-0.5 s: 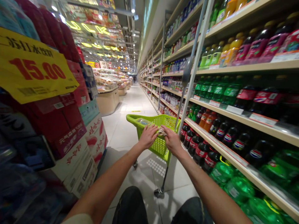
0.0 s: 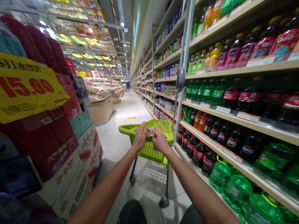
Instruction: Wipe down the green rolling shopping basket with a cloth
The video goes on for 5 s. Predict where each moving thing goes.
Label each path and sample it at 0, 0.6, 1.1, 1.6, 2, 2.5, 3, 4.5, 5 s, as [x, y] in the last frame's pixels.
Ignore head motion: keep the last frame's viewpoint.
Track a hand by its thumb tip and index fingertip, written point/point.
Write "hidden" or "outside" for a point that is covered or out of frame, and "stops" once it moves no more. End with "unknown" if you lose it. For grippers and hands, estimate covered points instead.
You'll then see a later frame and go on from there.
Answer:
green rolling shopping basket: [152, 144] [152, 142] [155, 141] [159, 140] [157, 143] [158, 146] [156, 141] [158, 141] [159, 141]
small whitish cloth: [151, 133] [142, 136] [146, 129] [154, 129] [146, 130] [156, 131] [165, 131] [150, 129] [157, 129]
left hand: [148, 130]/[149, 125] [143, 134]/[146, 129] [147, 134]/[149, 129] [155, 134]/[158, 130] [147, 131]/[149, 130] [157, 134]/[158, 131] [162, 135]/[164, 131] [152, 132]/[155, 128] [157, 133]/[161, 129]
right hand: [153, 136]/[149, 129] [165, 131]/[164, 124] [169, 132]/[168, 124] [173, 130]/[172, 123] [173, 132]/[174, 124] [173, 132]/[174, 124] [173, 132]/[174, 124] [174, 134]/[175, 126] [177, 134]/[177, 126]

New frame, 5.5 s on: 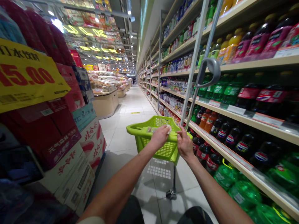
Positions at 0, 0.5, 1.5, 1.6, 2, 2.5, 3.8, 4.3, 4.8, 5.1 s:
small whitish cloth: [168, 129] [163, 127] [159, 128] [165, 129] [167, 129] hidden [171, 132] [163, 130] [145, 127] [158, 128]
left hand: [165, 133]/[168, 130] [160, 128]/[163, 124] [160, 131]/[164, 130] [165, 132]/[168, 132] [165, 133]/[170, 132] unknown
right hand: [179, 135]/[179, 126] [178, 136]/[178, 126] [183, 132]/[184, 123] [182, 132]/[184, 123] [180, 128]/[182, 119] [179, 126]/[181, 118] [178, 134]/[178, 125] [173, 131]/[173, 123] [177, 132]/[177, 124] [169, 134]/[167, 128]

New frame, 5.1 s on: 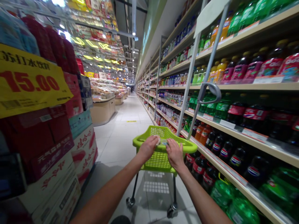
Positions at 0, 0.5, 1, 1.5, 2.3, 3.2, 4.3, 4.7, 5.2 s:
green rolling shopping basket: [160, 151] [161, 150] [154, 152] [154, 158] [158, 164] [160, 162] [162, 163] stops
small whitish cloth: [157, 139] [162, 148] [166, 151] [163, 154] [156, 157] [130, 154] [149, 159] [146, 159] [155, 160]
left hand: [155, 143]/[159, 141] [160, 152]/[164, 149] [164, 155]/[169, 151] [170, 160]/[176, 155] [152, 164]/[160, 156] [133, 160]/[139, 154] [143, 164]/[148, 159] [143, 164]/[148, 158] [149, 165]/[154, 159]
right hand: [167, 145]/[166, 140] [178, 145]/[175, 140] [180, 152]/[175, 149] [194, 156]/[190, 152] [184, 160]/[182, 158] [173, 164]/[171, 160] [171, 167]/[170, 161] [172, 168]/[170, 161] [175, 169]/[172, 161]

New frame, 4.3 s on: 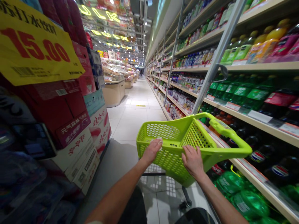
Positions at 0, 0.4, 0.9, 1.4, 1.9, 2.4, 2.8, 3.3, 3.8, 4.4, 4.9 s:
green rolling shopping basket: [174, 148] [173, 148] [175, 149] [175, 149] [175, 149] [181, 150] [184, 152] [174, 150] [175, 149] [172, 150] [173, 150]
small whitish cloth: [160, 142] [157, 142] [166, 144] [165, 143] [163, 143] [160, 144] [161, 150] [206, 148] [231, 141] [214, 146] [179, 147]
left hand: [155, 146]/[159, 142] [154, 146]/[159, 142] [160, 148]/[165, 143] [157, 148]/[163, 143] [157, 148]/[162, 144] [157, 149]/[162, 144] [161, 155]/[162, 143] [150, 155]/[155, 143] [150, 158]/[157, 147] [144, 161]/[148, 148] [144, 165]/[145, 151]
right hand: [183, 153]/[182, 147] [184, 154]/[183, 147] [187, 155]/[185, 148] [187, 156]/[184, 147] [188, 157]/[185, 148] [190, 158]/[186, 150] [163, 153]/[162, 145] [204, 151]/[199, 144] [230, 143]/[225, 138] [222, 151]/[215, 144] [183, 152]/[178, 147]

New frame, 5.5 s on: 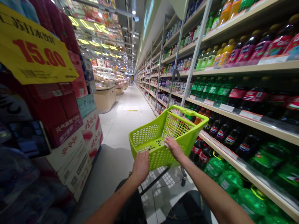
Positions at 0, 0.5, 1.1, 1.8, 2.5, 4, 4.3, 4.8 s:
green rolling shopping basket: [161, 139] [166, 135] [165, 135] [164, 136] [165, 135] stops
small whitish cloth: [167, 142] [169, 151] [150, 148] [175, 150] [158, 147] [175, 149] [176, 149] [168, 167]
left hand: [148, 162]/[150, 151] [146, 157]/[152, 147] [139, 150]/[147, 144] [144, 151]/[151, 145] [146, 153]/[152, 146] [148, 158]/[156, 148] stops
right hand: [167, 145]/[163, 142] [171, 153]/[166, 149] [152, 151]/[149, 146] [173, 154]/[168, 149] [162, 154]/[157, 149] [176, 154]/[172, 148] [174, 156]/[169, 150] [171, 170]/[166, 165]

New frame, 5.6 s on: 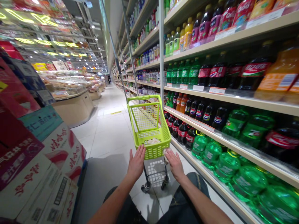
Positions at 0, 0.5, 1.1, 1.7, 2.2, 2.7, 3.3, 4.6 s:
green rolling shopping basket: [149, 129] [148, 129] [147, 128] [149, 129] [148, 130] [148, 131] [151, 132] [151, 136]
small whitish cloth: [166, 154] [169, 144] [163, 138] [152, 142] [151, 142] [157, 145] [168, 142] [163, 137]
left hand: [138, 160]/[146, 148] [134, 157]/[140, 145] [133, 160]/[138, 146] [135, 160]/[140, 146] [134, 160]/[139, 146] [138, 162]/[142, 148] [157, 163]/[158, 154] [107, 134]/[110, 122]
right hand: [171, 157]/[164, 152] [175, 153]/[169, 145] [165, 145]/[159, 140] [158, 149]/[151, 145] [158, 148]/[151, 144] [162, 148]/[155, 143] [174, 147]/[167, 143] [164, 140]/[159, 135]

